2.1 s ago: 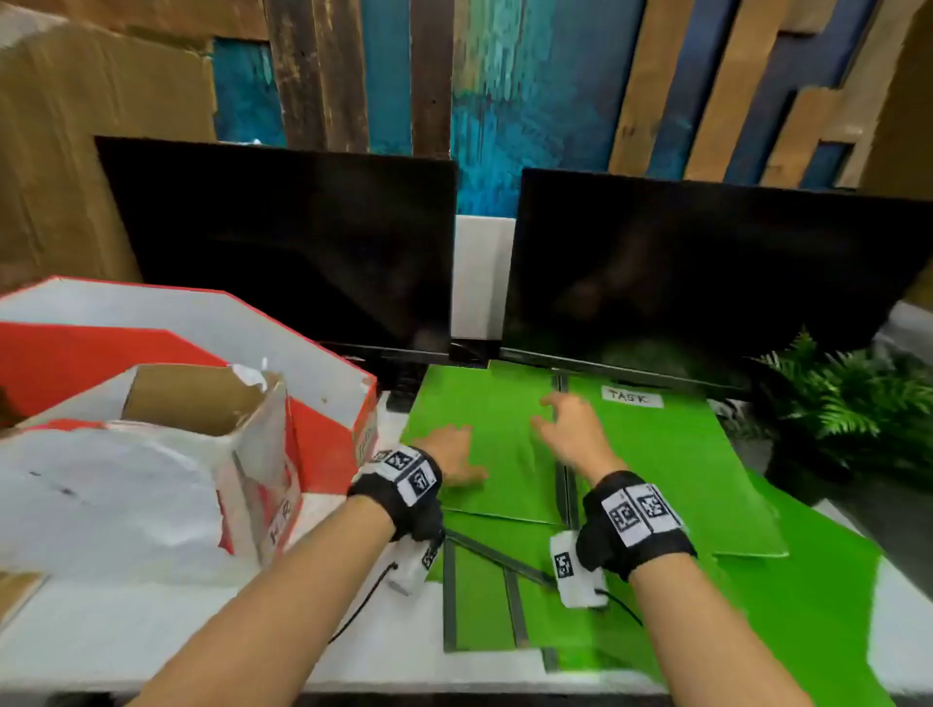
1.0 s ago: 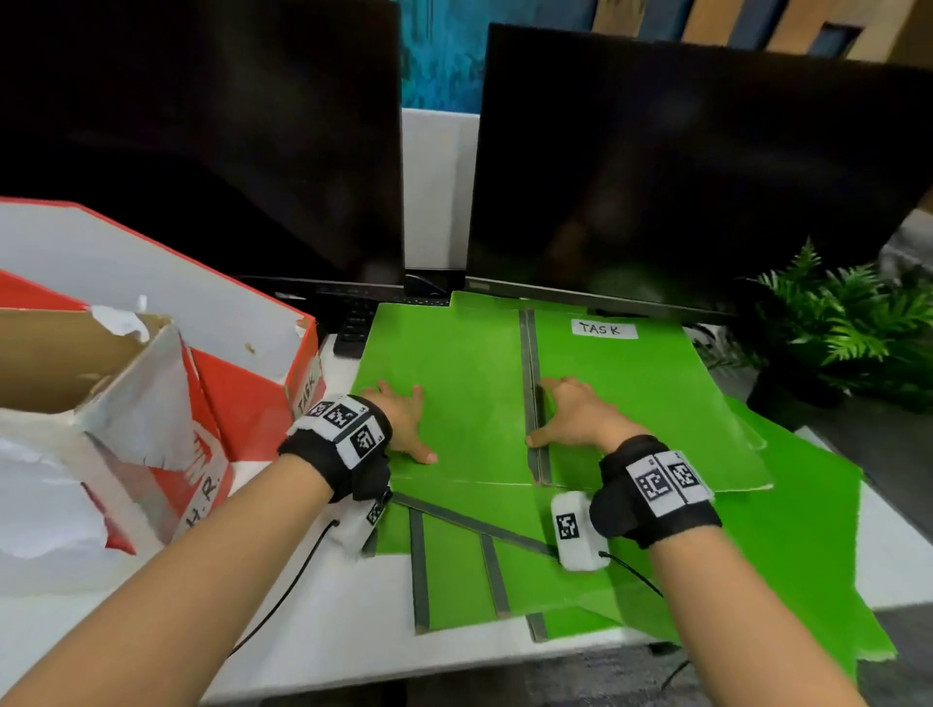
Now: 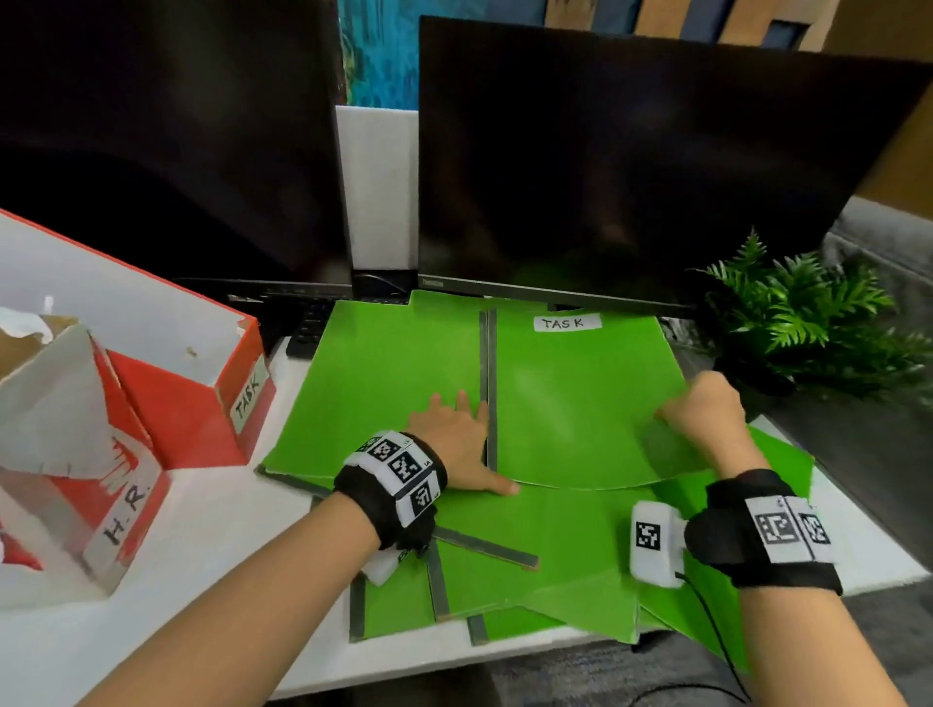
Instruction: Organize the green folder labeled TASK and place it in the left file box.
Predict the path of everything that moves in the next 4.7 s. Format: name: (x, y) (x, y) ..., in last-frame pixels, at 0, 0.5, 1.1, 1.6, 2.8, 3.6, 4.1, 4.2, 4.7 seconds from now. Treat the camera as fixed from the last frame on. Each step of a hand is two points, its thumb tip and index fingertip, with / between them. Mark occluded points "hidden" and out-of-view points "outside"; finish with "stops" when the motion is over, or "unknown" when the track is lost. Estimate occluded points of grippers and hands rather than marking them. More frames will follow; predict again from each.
green TASK folder: (539, 396) (545, 369) (565, 348) (588, 346) (556, 212) (524, 229) (513, 301) (515, 302) (722, 196)
green TASK folder: (488, 518) (488, 518) (488, 518) (488, 518) (488, 518) (488, 518) (488, 518) (488, 518) (483, 476)
left hand: (519, 494)/(485, 403) (477, 436)/(482, 380) (455, 361)/(482, 339) (472, 344)/(451, 357) (383, 239)/(342, 186) (424, 304)/(426, 284) (402, 287)/(403, 247) (413, 310)/(422, 274) (344, 447)/(316, 406)
right hand: (663, 413)/(682, 406) (665, 366)/(670, 332) (679, 346)/(677, 344) (699, 326)/(699, 283) (666, 306)/(683, 237) (615, 313)/(634, 288) (587, 329)/(597, 292) (586, 332)/(593, 301) (778, 285)/(792, 283)

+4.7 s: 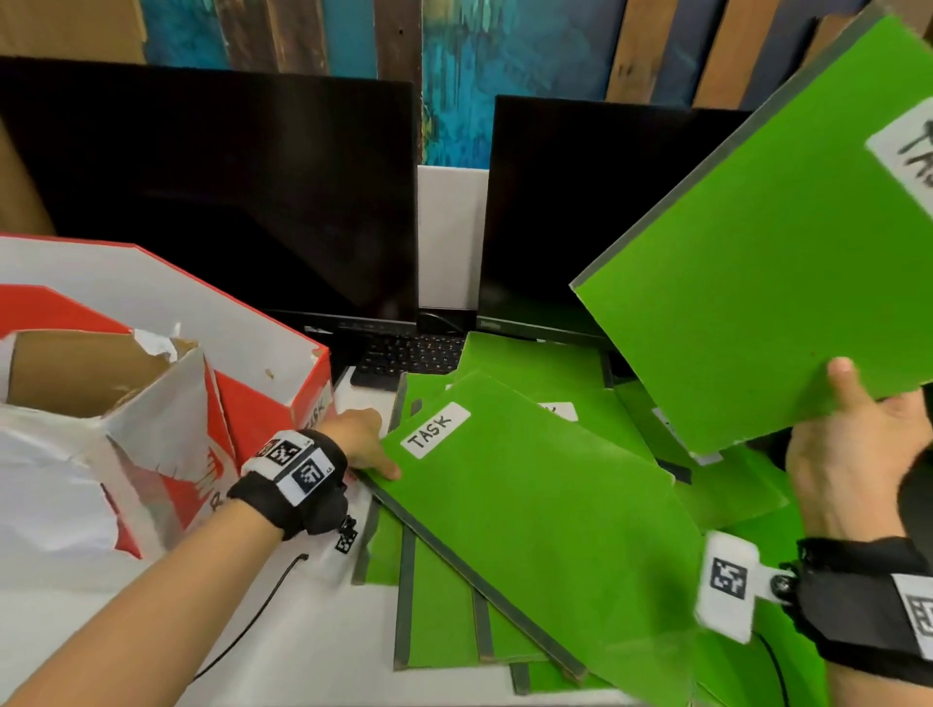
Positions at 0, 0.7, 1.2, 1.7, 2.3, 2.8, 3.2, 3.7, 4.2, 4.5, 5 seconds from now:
green TASK folder: (787, 255) (632, 337) (593, 351) (522, 327) (447, 186) (196, 88) (191, 271) (108, 281) (128, 275) stops
green TASK folder: (532, 518) (456, 414) (394, 257) hidden hidden hidden hidden hidden hidden hidden hidden
green TASK folder: (513, 641) (513, 641) (513, 641) (513, 641) (513, 641) (513, 641) (513, 641) (513, 641) (513, 641) (513, 641) (558, 515)
left hand: (398, 475)/(375, 433) (403, 292)/(409, 272) (417, 216)/(454, 215) (416, 251)/(416, 222) (243, 159)/(214, 113) (102, 333)/(78, 333) (120, 327)/(102, 319) (122, 326)/(110, 318) (248, 160)/(276, 164) (448, 324)/(445, 328) (482, 446)/(464, 422)
right hand: (849, 348)/(865, 346) (711, 376)/(705, 354) (669, 376)/(671, 349) (601, 351)/(615, 321) (538, 221)/(557, 209) (329, 190)/(330, 156) (287, 284)/(270, 267) (262, 308)/(262, 302) (346, 292)/(341, 301) (533, 325)/(525, 326) (630, 475)/(661, 450)

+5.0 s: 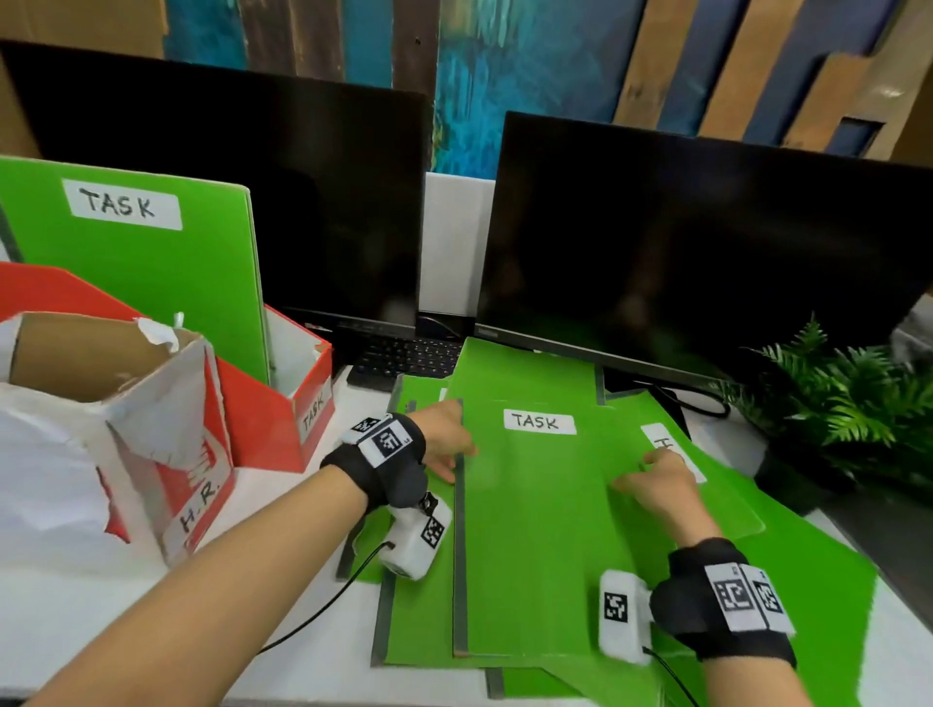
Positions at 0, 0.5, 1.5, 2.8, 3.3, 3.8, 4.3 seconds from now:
green TASK folder: (542, 525) (548, 474) (434, 139) (178, 296) (136, 273) stops
green TASK folder: (423, 605) (423, 605) (423, 605) (423, 605) (423, 605) (476, 525) (487, 509)
left hand: (473, 453)/(456, 428) (470, 402)/(460, 375) (301, 379)/(314, 378) (298, 441)/(296, 426) (298, 385)/(309, 356) (418, 462)/(403, 441) (432, 428)/(420, 398)
right hand: (616, 490)/(648, 467) (621, 451)/(645, 431) (524, 254)/(537, 248) (283, 311)/(277, 328) (385, 335)/(377, 333) (590, 447)/(591, 439) (563, 462)/(602, 434)

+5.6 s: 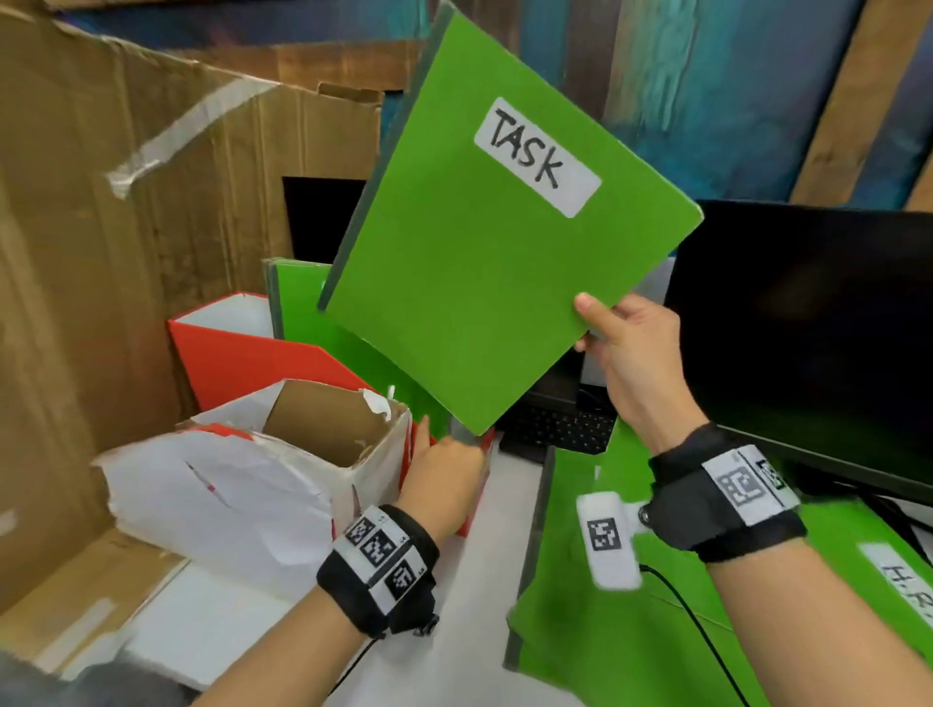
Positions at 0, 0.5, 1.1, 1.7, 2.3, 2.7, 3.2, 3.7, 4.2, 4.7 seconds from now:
green TASK folder: (496, 233) (403, 358) (380, 351) stops
green TASK folder: (703, 485) (703, 485) (703, 485) (701, 526) (715, 525) (719, 476) (842, 376) (815, 364) (821, 461) outside
left hand: (465, 461)/(474, 457) (460, 489)/(468, 486) (472, 477)/(480, 455) (601, 546)/(571, 502) (663, 630)/(668, 498) (684, 459)/(688, 456) (649, 384)/(564, 289) (634, 437)/(647, 446) (662, 404)/(675, 411) (710, 519)/(687, 447)
right hand: (576, 301)/(575, 304) (473, 368)/(484, 400) (478, 388)/(475, 382) (809, 588)/(827, 592) (767, 560)/(801, 510) (829, 533)/(796, 478) (909, 462)/(889, 468) (866, 479)/(884, 461) outside/(909, 427) outside

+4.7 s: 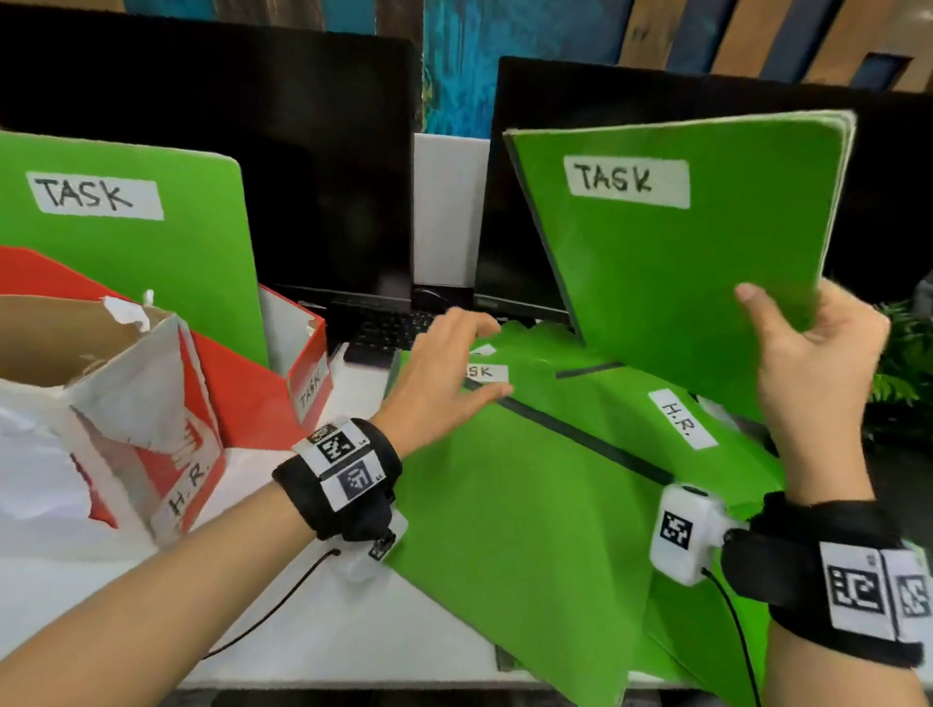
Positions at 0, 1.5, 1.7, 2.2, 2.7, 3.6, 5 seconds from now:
green TASK folder: (685, 255) (833, 220) (834, 220) (813, 210) (756, 219) (519, 452) (727, 267)
green TASK folder: (525, 532) (507, 359) (579, 366) (510, 482) (522, 463) hidden hidden
green TASK folder: (395, 520) (395, 520) (395, 520) (395, 520) (395, 520) (395, 520) (478, 453)
left hand: (514, 386)/(496, 323) (464, 279)/(444, 274) (463, 345)/(453, 341) (401, 499)/(418, 497) (413, 408)/(374, 383) (455, 405)/(455, 389) (419, 418)/(372, 387)
right hand: (742, 280)/(750, 257) (899, 266)/(901, 252) (929, 265)/outside (907, 258)/outside (885, 270)/(877, 271) (585, 414)/(628, 404) (828, 321)/(859, 322)

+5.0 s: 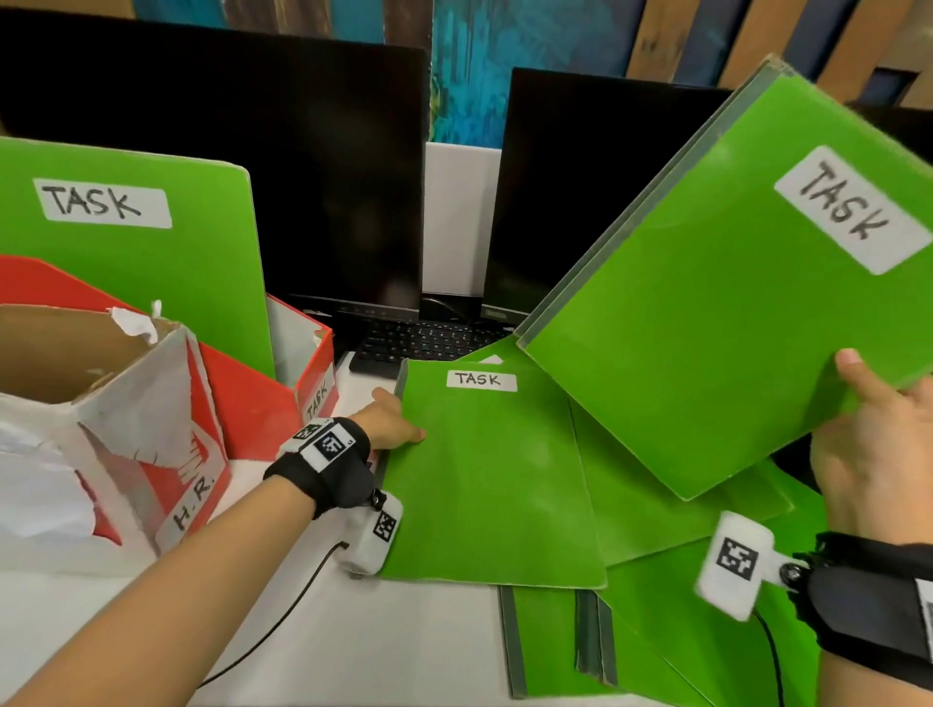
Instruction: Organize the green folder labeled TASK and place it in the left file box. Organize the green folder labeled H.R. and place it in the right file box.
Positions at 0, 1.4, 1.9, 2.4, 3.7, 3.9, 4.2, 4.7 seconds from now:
green TASK folder: (744, 284) (595, 349) (604, 276) (522, 373) (155, 263) (155, 265) (128, 250) (116, 259)
green TASK folder: (488, 469) (464, 318) hidden hidden hidden hidden hidden hidden
left hand: (426, 431)/(378, 398) (472, 305)/(492, 304) (473, 269)/(485, 243) (420, 313)/(412, 273) (289, 441)/(287, 437) (286, 445)/(288, 439) (282, 436)/(288, 427) (410, 376)/(402, 341)
right hand: (850, 341)/(880, 342) (689, 371)/(689, 345) (717, 321)/(738, 302) (596, 381)/(610, 337) (274, 290)/(259, 278) (273, 295)/(270, 306) (278, 304)/(278, 324) (461, 324)/(450, 329)

